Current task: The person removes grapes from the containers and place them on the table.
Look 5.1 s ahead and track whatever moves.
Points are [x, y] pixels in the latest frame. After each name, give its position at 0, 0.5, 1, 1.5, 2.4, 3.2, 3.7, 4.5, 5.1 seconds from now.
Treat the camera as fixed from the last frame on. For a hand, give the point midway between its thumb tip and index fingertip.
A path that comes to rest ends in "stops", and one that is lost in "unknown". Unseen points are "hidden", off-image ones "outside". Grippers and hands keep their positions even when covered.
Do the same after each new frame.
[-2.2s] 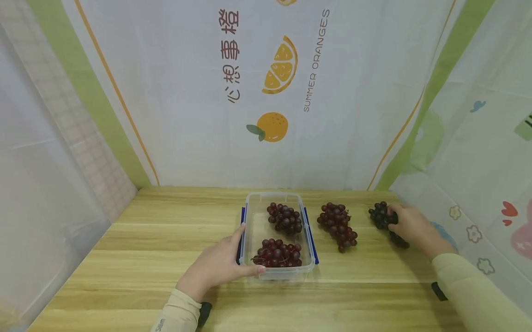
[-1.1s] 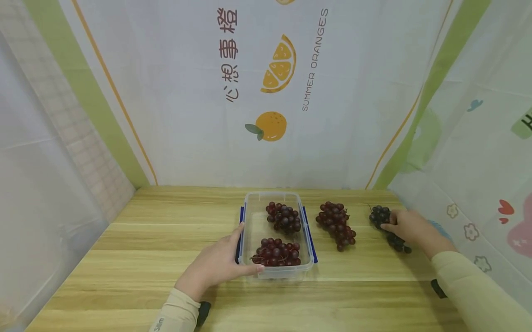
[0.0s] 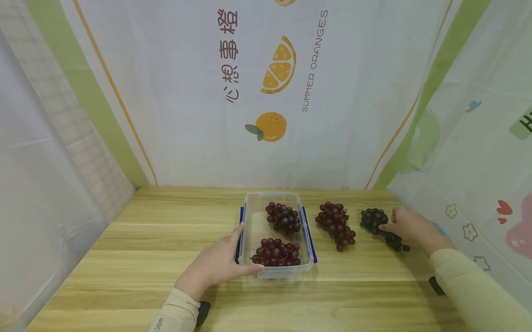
right hand: [385, 228] [382, 224] [386, 227] [390, 236] [384, 238] [381, 229] [371, 212] [346, 197] [317, 195]

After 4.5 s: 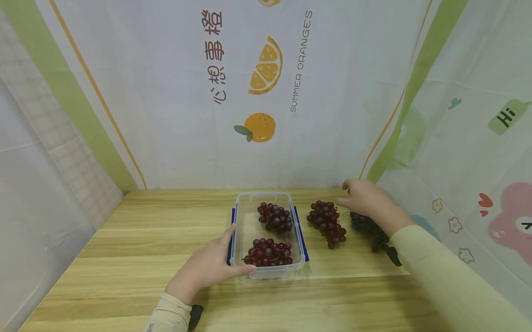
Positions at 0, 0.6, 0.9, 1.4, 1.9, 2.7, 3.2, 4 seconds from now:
right hand: [336, 195] [307, 194] [295, 192] [283, 196] [272, 205] [270, 218] [268, 224] [269, 213]

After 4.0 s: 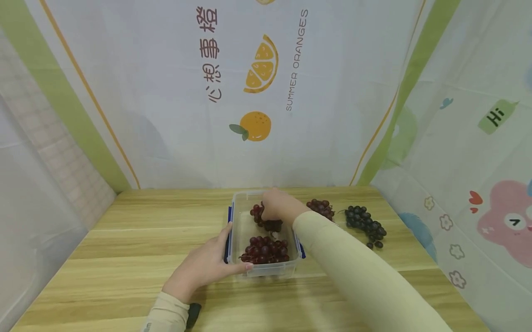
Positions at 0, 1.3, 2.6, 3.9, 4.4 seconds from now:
right hand: [265, 212] [266, 213] [264, 205] [266, 198] [267, 196]

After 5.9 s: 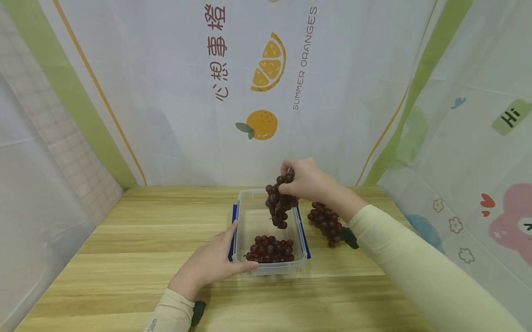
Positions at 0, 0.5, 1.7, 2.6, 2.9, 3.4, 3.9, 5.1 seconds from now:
dark red grape bunch: [281, 199] [287, 193] [332, 192] [349, 230] [355, 242] [361, 262] [349, 270] [343, 273]
right hand: [278, 185] [285, 178] [335, 176] [352, 215] [358, 229] [361, 250] [351, 267] [349, 283]

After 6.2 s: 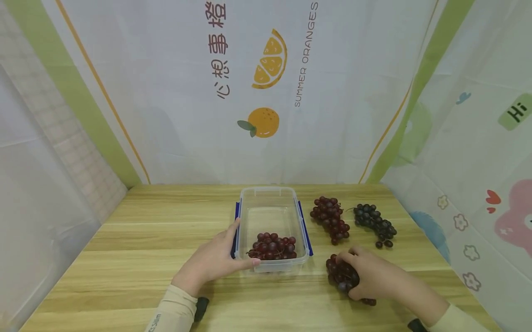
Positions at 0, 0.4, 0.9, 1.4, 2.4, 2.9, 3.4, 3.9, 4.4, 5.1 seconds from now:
right hand: [339, 280] [337, 283] [333, 276] [334, 272] [319, 241] [305, 228] [290, 226] [280, 227] [270, 230] [264, 239]

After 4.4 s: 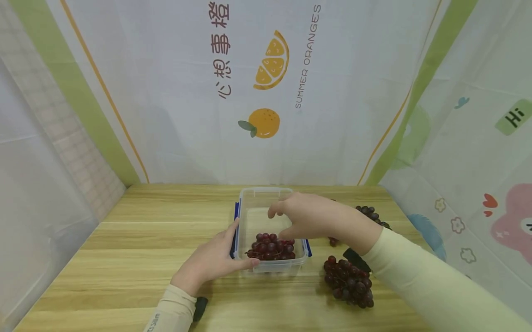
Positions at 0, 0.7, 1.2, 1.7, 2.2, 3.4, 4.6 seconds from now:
right hand: [270, 230] [264, 240] [262, 245] [260, 254] [255, 255] [259, 254] [261, 253]

